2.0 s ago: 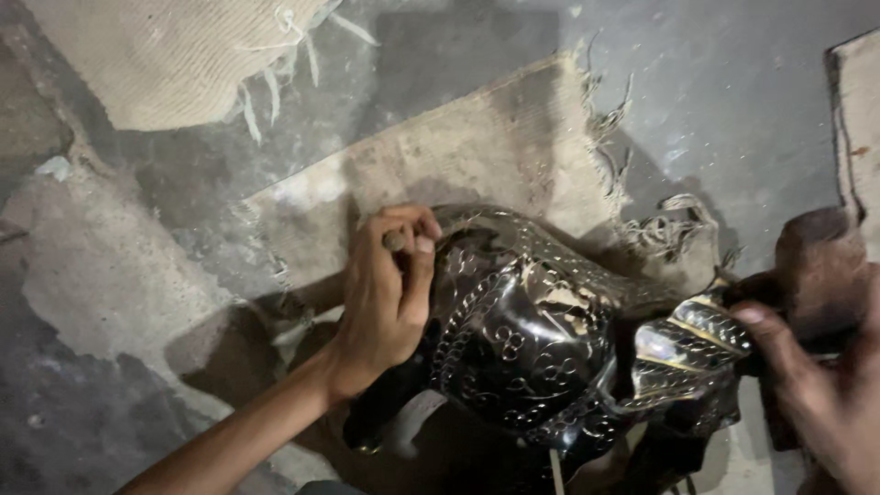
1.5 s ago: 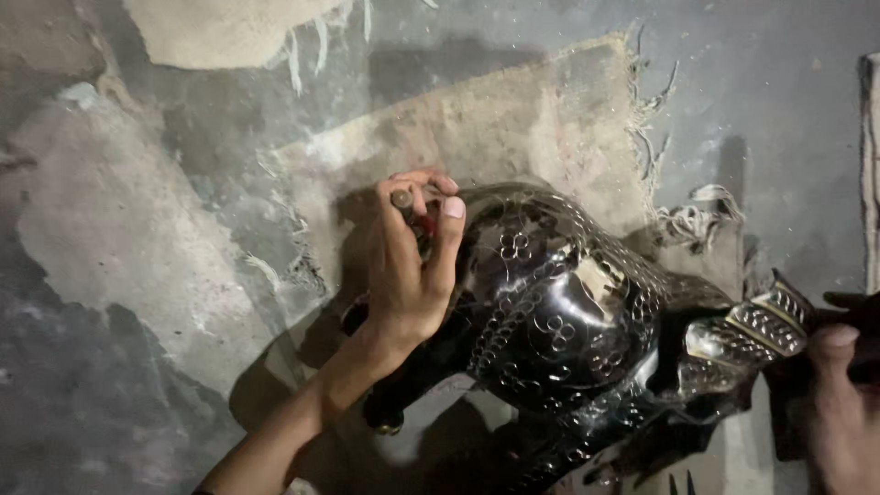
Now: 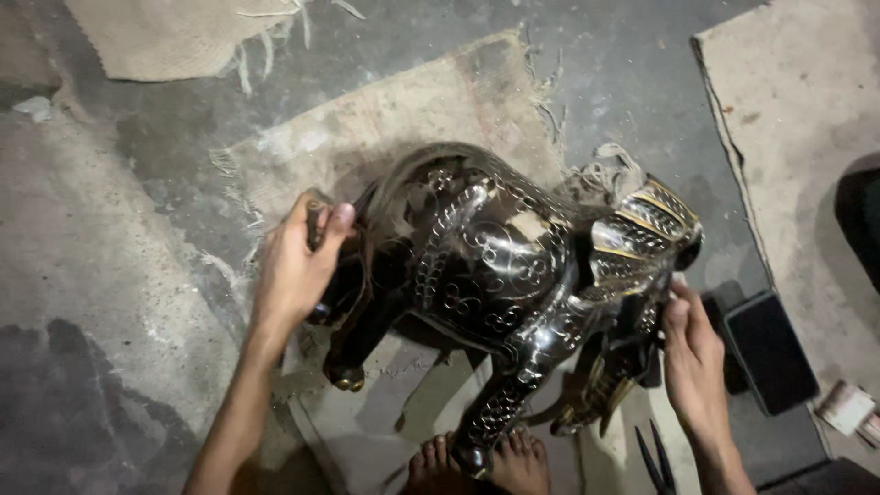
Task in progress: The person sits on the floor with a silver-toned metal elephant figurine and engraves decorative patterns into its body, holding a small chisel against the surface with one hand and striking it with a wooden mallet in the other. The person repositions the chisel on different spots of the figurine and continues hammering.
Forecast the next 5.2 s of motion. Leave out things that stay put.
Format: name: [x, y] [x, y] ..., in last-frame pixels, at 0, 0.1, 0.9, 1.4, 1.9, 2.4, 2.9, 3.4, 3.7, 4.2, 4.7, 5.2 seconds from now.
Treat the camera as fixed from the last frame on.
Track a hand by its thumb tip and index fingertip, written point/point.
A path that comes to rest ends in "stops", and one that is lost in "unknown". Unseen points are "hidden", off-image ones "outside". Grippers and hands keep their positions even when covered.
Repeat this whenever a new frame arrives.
engraved metal elephant figurine: [498, 268] [498, 263] [432, 228] [435, 220] [284, 333] stops
small metal chisel: [315, 224] [316, 221] [337, 370] [352, 357] [276, 306] [308, 300] [343, 283] [356, 286] [362, 286] [342, 289] [315, 318] [310, 334]
wooden stick mallet: [649, 360] [649, 360] [649, 360] [649, 360] [614, 315] [678, 353] [577, 231] [531, 228] [388, 232] [118, 318] [130, 353] [10, 373]
left hand: [348, 207]/[329, 226] [351, 201]/[328, 221] [351, 350]/[337, 340] [368, 340]/[362, 344] [306, 327]/[296, 292] [323, 314]/[311, 276] [367, 312]/[357, 277] [366, 312]/[369, 287] [364, 304]/[373, 278] [350, 305]/[352, 294] [344, 320]/[331, 322] [344, 331]/[325, 329]
right hand: [679, 296]/[671, 281] [680, 298]/[662, 282] [469, 18]/[497, 6] [511, 67]/[509, 17] [629, 341]/[664, 314] [680, 336]/[709, 304] [608, 274]/[628, 267] [572, 266]/[586, 235] [529, 253]/[526, 188] [436, 245]/[339, 176] [363, 217]/[294, 236] [278, 236]/[152, 236]

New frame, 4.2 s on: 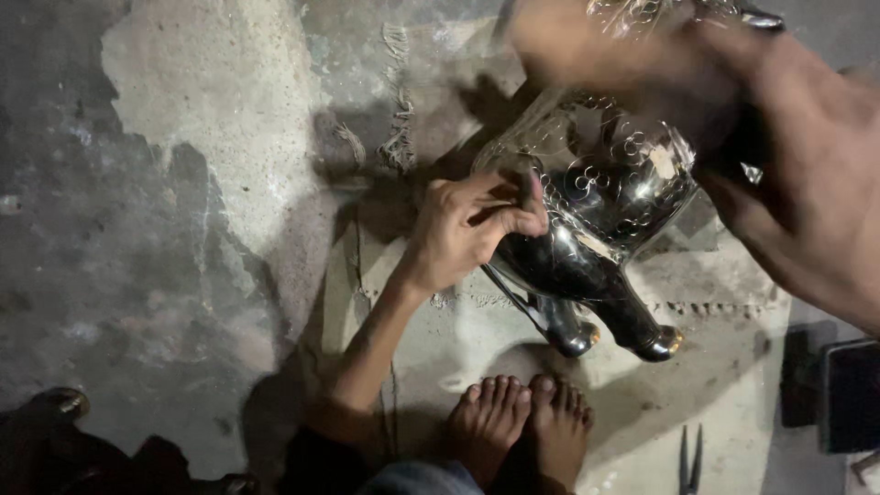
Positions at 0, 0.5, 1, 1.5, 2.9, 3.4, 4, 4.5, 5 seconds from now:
small metal chisel: [527, 190] [485, 211] [470, 226] [471, 225] [570, 224] [542, 229] [574, 228] [543, 213] [498, 210]
wooden stick mallet: [646, 69] [469, 150] [383, 125] [400, 203] [728, 232] [650, 246] [678, 214] [652, 125] [495, 121]
left hand: [527, 208]/[536, 198] [513, 221]/[502, 219] [507, 232]/[488, 225] [509, 233]/[496, 230] [548, 241]/[574, 220] [552, 235]/[578, 233] [542, 237]/[566, 217] [535, 235]/[546, 212] [512, 230]/[517, 229]
right hand: [685, 165]/[658, 55] [622, 115]/[522, 117] [545, 103]/[429, 61] [536, 124]/[398, 126] [725, 273]/[762, 197] [729, 246]/[699, 189] [746, 249]/[747, 201] [702, 194]/[701, 123] [655, 145]/[567, 97]

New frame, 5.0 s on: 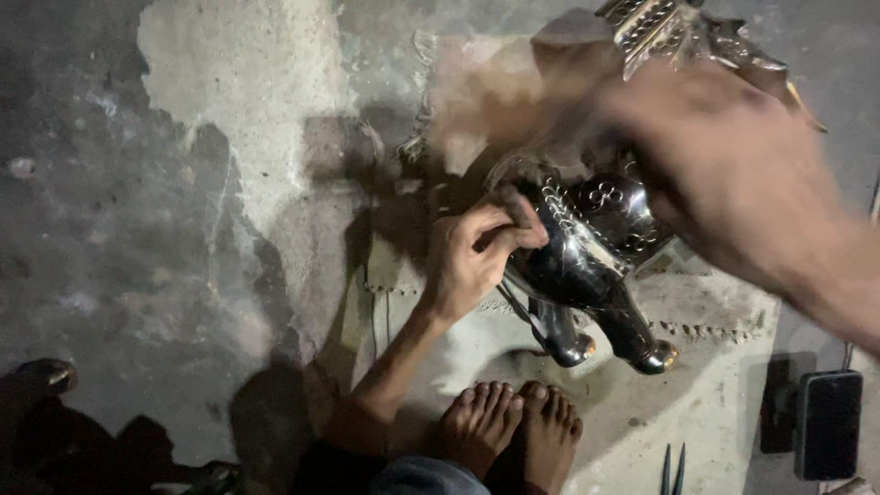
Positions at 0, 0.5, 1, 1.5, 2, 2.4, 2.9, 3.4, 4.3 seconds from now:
small metal chisel: [518, 212] [493, 227] [484, 226] [496, 212] [513, 216] [506, 212] [513, 217] [532, 225] [582, 255]
wooden stick mallet: [543, 117] [411, 202] [418, 136] [510, 89] [489, 171] [500, 74] [481, 169] [599, 181] [787, 257]
left hand: [530, 231]/[536, 231] [512, 239]/[514, 241] [516, 236]/[502, 226] [523, 226]/[513, 213] [527, 226]/[521, 226] [523, 226]/[521, 227] [527, 225]/[534, 237] [539, 232]/[547, 232] [548, 254]/[578, 242]
right hand: [675, 162]/[596, 109] [567, 192]/[446, 147] [558, 121]/[435, 86] [609, 149]/[578, 56] [613, 145]/[488, 109] [585, 156]/[578, 28] [674, 152]/[542, 112] [730, 216]/[629, 151] [725, 267]/[728, 242]

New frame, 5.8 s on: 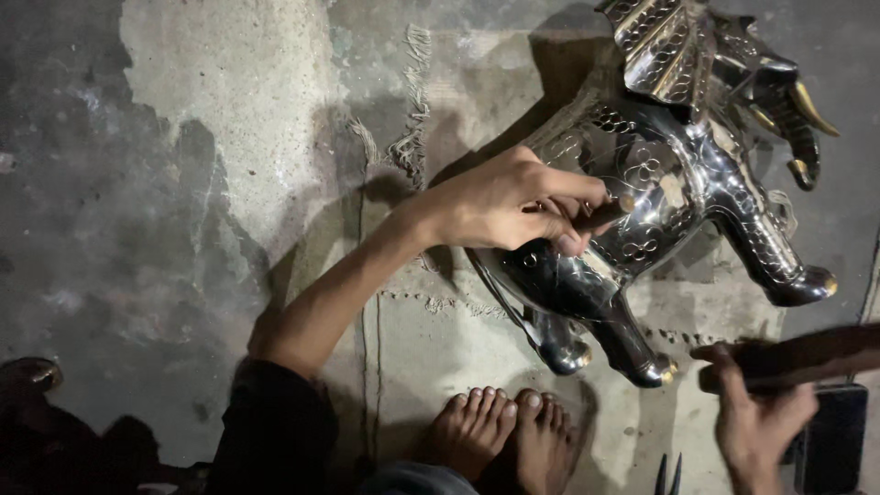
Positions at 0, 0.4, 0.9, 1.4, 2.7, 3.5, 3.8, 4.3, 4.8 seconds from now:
small metal chisel: [605, 216] [618, 242] [609, 232] [582, 201] [511, 207] [498, 216] [479, 210] [484, 214] [488, 206]
wooden stick mallet: [797, 360] [844, 312] [738, 227] [662, 152] [468, 158] [473, 174] [446, 99] [439, 162] [456, 94]
left hand: [578, 241]/[609, 218] [578, 237]/[616, 234] [567, 235]/[602, 219] [554, 215]/[575, 190] [527, 219]/[535, 225] [513, 225]/[514, 225] [509, 230]/[499, 221] [518, 228]/[508, 226] [519, 224]/[514, 217]
right hand: [723, 354]/[738, 354] [757, 322]/[801, 294] [725, 289]/[729, 233] [753, 243]/[728, 132] [554, 132]/[491, 68] [592, 133]/[492, 97] [553, 109]/[515, 56] [475, 66]/[440, 38] [589, 76]/[515, 36]

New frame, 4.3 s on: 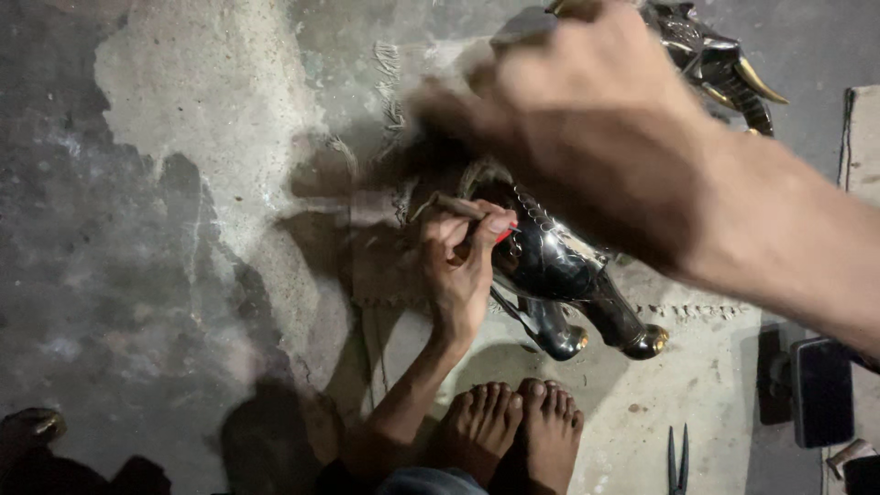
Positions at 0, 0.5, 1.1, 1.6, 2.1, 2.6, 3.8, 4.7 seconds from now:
small metal chisel: [467, 209] [471, 201] [488, 196] [511, 193] [532, 190] [554, 204] [470, 235] [478, 256]
wooden stick mallet: [419, 158] [427, 97] [456, 156] [526, 141] [597, 115] [669, 154] [467, 115] [356, 260]
left hand: [501, 218]/[491, 218] [502, 214]/[496, 208] [509, 209]/[503, 205] [519, 207]/[517, 200] [530, 207]/[534, 199] [543, 225]/[545, 221] [506, 241]/[489, 232] [511, 257]/[493, 250]
right hand: [442, 67]/[407, 46] [547, 68]/[476, 39] [531, 108]/[476, 97] [624, 127]/[575, 67] [678, 173]/[643, 96] [704, 207]/[678, 123] [564, 146]/[524, 60] [476, 176]/[454, 147]

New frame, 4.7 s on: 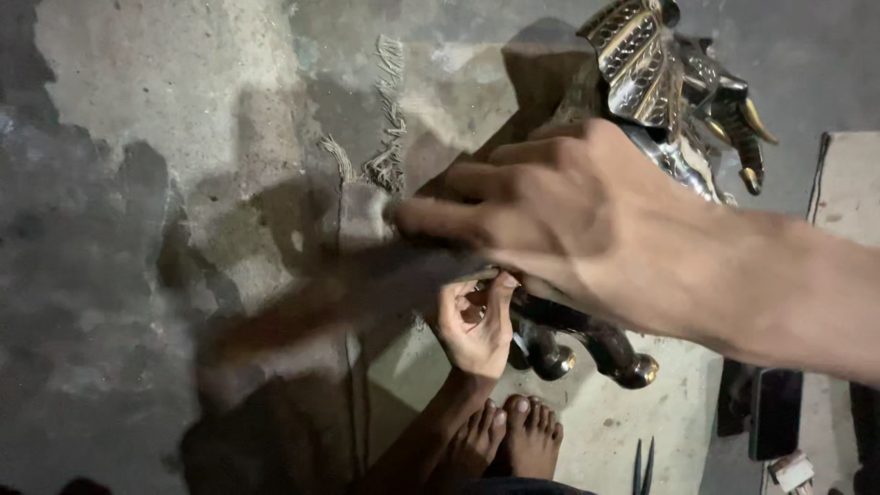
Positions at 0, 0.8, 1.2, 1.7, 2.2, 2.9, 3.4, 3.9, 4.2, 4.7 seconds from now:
small metal chisel: [474, 276] [484, 266] [494, 263] [487, 253] [511, 245] [549, 239] [590, 249] [597, 267] [492, 241] [488, 243]
wooden stick mallet: [364, 296] [427, 255] [434, 253] [421, 163] [485, 165] [759, 155] [738, 246] [682, 306] [786, 229] [653, 180]
left hand: [509, 280]/[490, 271] [511, 280]/[492, 272] [516, 275]/[497, 259] [512, 261]/[509, 257] [522, 262]/[527, 249] [537, 259]/[553, 242] [553, 267]/[574, 247] [562, 290]/[604, 262] [516, 257]/[518, 253] [510, 259]/[509, 250]
right hand: [507, 216]/[476, 176] [552, 147]/[428, 127] [610, 178]/[476, 169] [599, 168]/[527, 91] [635, 182]/[573, 126] [713, 252]/[707, 191] [721, 299]/[741, 206] [708, 337]/[743, 282] [705, 282]/[743, 262] [727, 228]/[719, 150]

